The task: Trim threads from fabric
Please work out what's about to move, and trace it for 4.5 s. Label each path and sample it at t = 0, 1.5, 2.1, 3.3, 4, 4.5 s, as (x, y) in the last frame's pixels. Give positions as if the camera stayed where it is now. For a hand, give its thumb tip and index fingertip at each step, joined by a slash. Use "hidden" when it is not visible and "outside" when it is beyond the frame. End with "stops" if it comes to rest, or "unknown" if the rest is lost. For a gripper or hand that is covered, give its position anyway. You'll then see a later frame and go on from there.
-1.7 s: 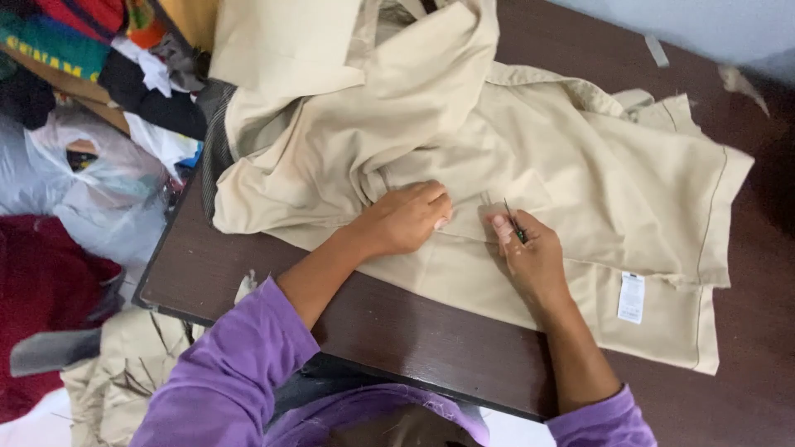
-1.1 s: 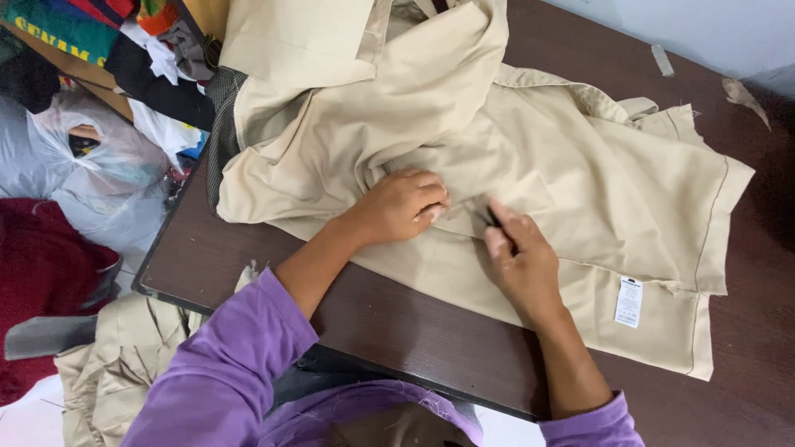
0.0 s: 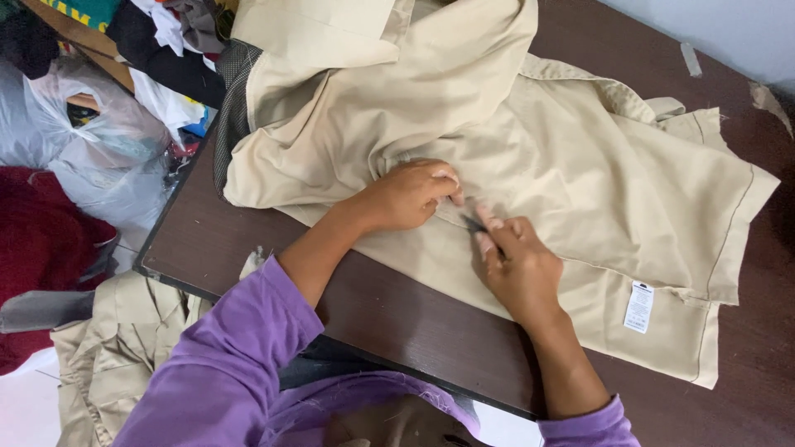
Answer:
beige shirt: (491, 151) (491, 152) (486, 155) (481, 153) (490, 151) (469, 158)
thread snips: (479, 227) (481, 232) (483, 232) (471, 236) (472, 239) outside
left hand: (438, 203)/(451, 204) (447, 220)/(446, 216) (438, 224)/(449, 218) (442, 212)/(441, 210) (451, 217)/(451, 218) (491, 211)/(489, 207)
right hand: (480, 236)/(486, 227) (476, 236)/(481, 223) (482, 238)/(484, 227) (465, 237)/(468, 229) (478, 245)/(471, 245) (787, 308)/(783, 290)

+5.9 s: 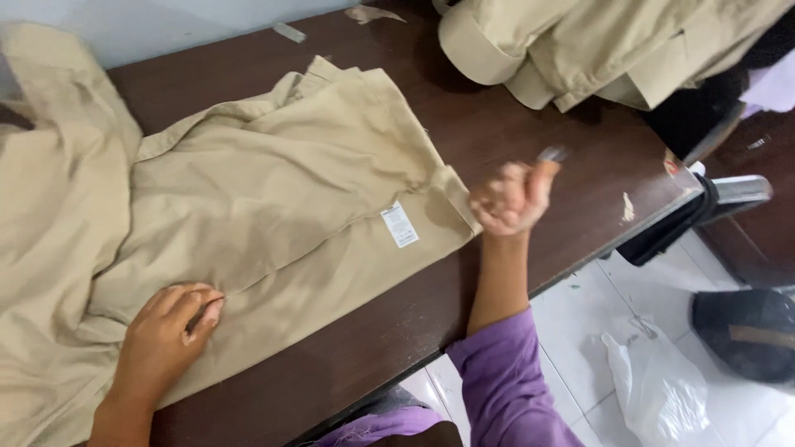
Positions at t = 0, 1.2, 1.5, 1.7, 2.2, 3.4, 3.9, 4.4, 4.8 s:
beige shirt: (174, 236) (174, 173) (149, 216) (122, 258) (100, 296) (59, 316) (94, 298) (77, 310) (76, 312)
thread snips: (547, 159) (450, 32) (367, 307) (380, 327) (331, 375) (343, 367) (334, 394) (320, 379) (325, 376)
right hand: (517, 156)/(518, 193) (420, 34)/(418, 46) (339, 316)/(348, 314) (345, 344)/(354, 337) (327, 405)/(334, 402) (320, 375)/(331, 381) (336, 366)/(312, 402) (330, 368)/(310, 391) (334, 367)/(322, 386)

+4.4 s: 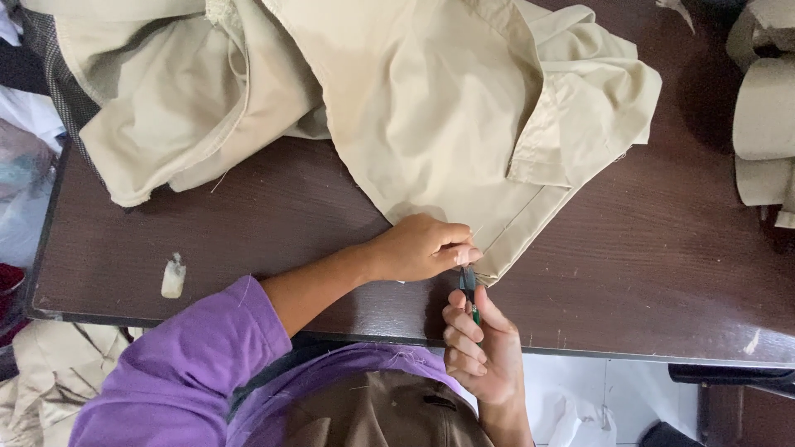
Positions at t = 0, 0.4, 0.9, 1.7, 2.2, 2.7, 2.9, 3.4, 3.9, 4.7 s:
beige shirt: (379, 97) (378, 98) (374, 97) (370, 90) (371, 95) (382, 94) (385, 88) (377, 81) (378, 69) (385, 82)
thread snips: (471, 296) (474, 296) (517, 297) (506, 306) (484, 305) (511, 308) (521, 310) (537, 230) (533, 223) (510, 277)
left hand: (475, 255)/(450, 256) (474, 251)/(463, 258) (452, 211)/(456, 211) (408, 317)/(407, 335) (397, 166)/(468, 235) (435, 179)/(481, 213) (456, 200)/(482, 223) (458, 245)/(466, 238) (456, 242)/(461, 234) (460, 250)/(460, 242)
right hand: (479, 291)/(462, 300) (481, 292)/(472, 303) (485, 279)/(482, 274) (476, 303)/(480, 314) (463, 292)/(444, 275) (451, 368)/(397, 362) (498, 297)/(483, 286) (521, 224)/(522, 224) (502, 217)/(519, 204) (478, 281)/(488, 256)

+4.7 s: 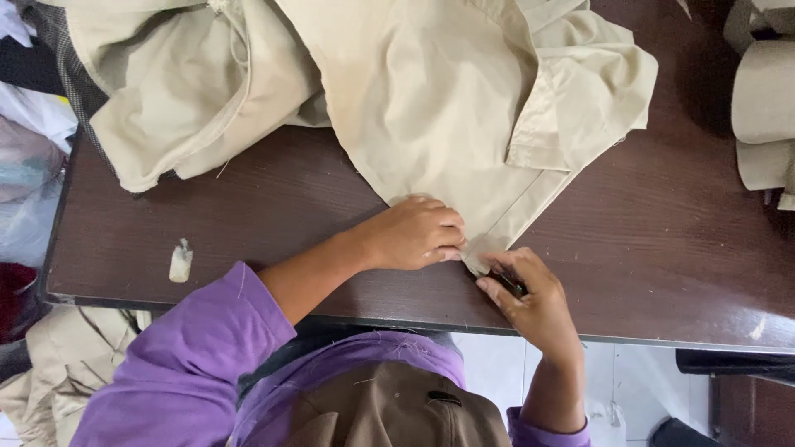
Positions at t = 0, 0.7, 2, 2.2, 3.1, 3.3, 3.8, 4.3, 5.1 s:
thread snips: (507, 281) (492, 268) (485, 278) (475, 320) (496, 276) (494, 275) (511, 299) (473, 281) (476, 274)
left hand: (457, 254)/(457, 246) (469, 268)/(473, 241) (472, 264)/(476, 252) (472, 259)/(465, 252) (472, 261)/(469, 254) (472, 263)/(468, 252) (474, 248)/(466, 252) (475, 239)/(464, 245) (473, 237)/(462, 244)
right hand: (476, 285)/(485, 259) (485, 263)/(478, 258) (480, 284)/(478, 274) (444, 329)/(451, 302) (489, 281)/(496, 273) (488, 280)/(496, 270) (517, 297)/(491, 301) (481, 277)/(470, 289) (483, 274)/(477, 285)

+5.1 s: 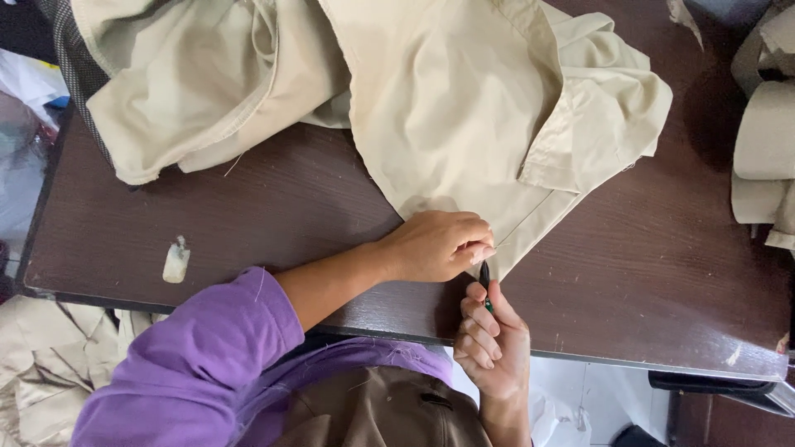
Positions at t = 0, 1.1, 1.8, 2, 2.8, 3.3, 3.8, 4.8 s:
thread snips: (486, 286) (495, 277) (518, 308) (543, 292) (513, 301) (509, 297) (508, 295) (500, 291)
left hand: (488, 249)/(475, 254) (463, 260)/(488, 240) (481, 273)/(474, 268) stops
right hand: (493, 286)/(487, 297) (491, 287)/(493, 270) (492, 294)/(484, 294) (520, 280)/(508, 282) (500, 308)/(515, 294) (498, 303)/(512, 291) (497, 301)/(513, 290) (477, 298)/(488, 269)

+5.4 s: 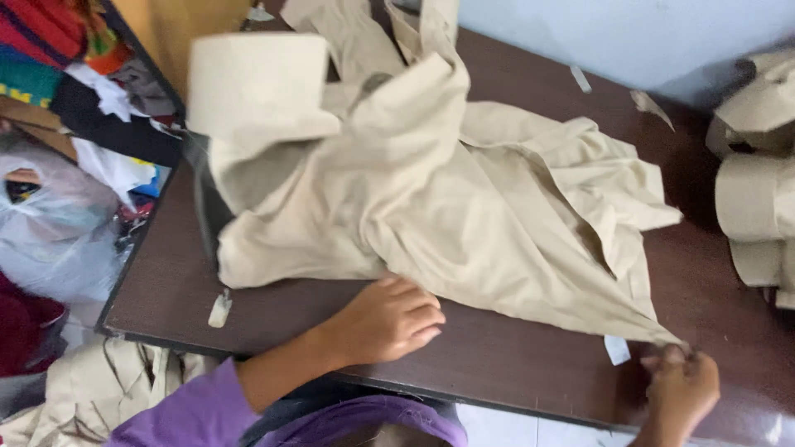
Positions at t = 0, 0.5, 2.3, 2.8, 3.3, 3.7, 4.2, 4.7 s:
beige shirt: (435, 199) (457, 205) (469, 224) (577, 43) (511, 155) (511, 153) (521, 146) (480, 182)
thread snips: (689, 360) (701, 357) (773, 404) (760, 341) (750, 290) (569, 225) (591, 211) (659, 230)
left hand: (438, 330)/(437, 322) (404, 167)/(381, 122) (283, 180)/(269, 137) outside (274, 90)/(277, 125) (372, 100)/(353, 64) (454, 188)/(454, 162) (336, 226)/(380, 216)
right hand: (672, 352)/(675, 350) (681, 345)/(673, 343) (695, 366)/(719, 347) outside (722, 279)/(724, 276) (562, 222)/(575, 210) (585, 214)/(595, 212) (643, 227)/(649, 217)

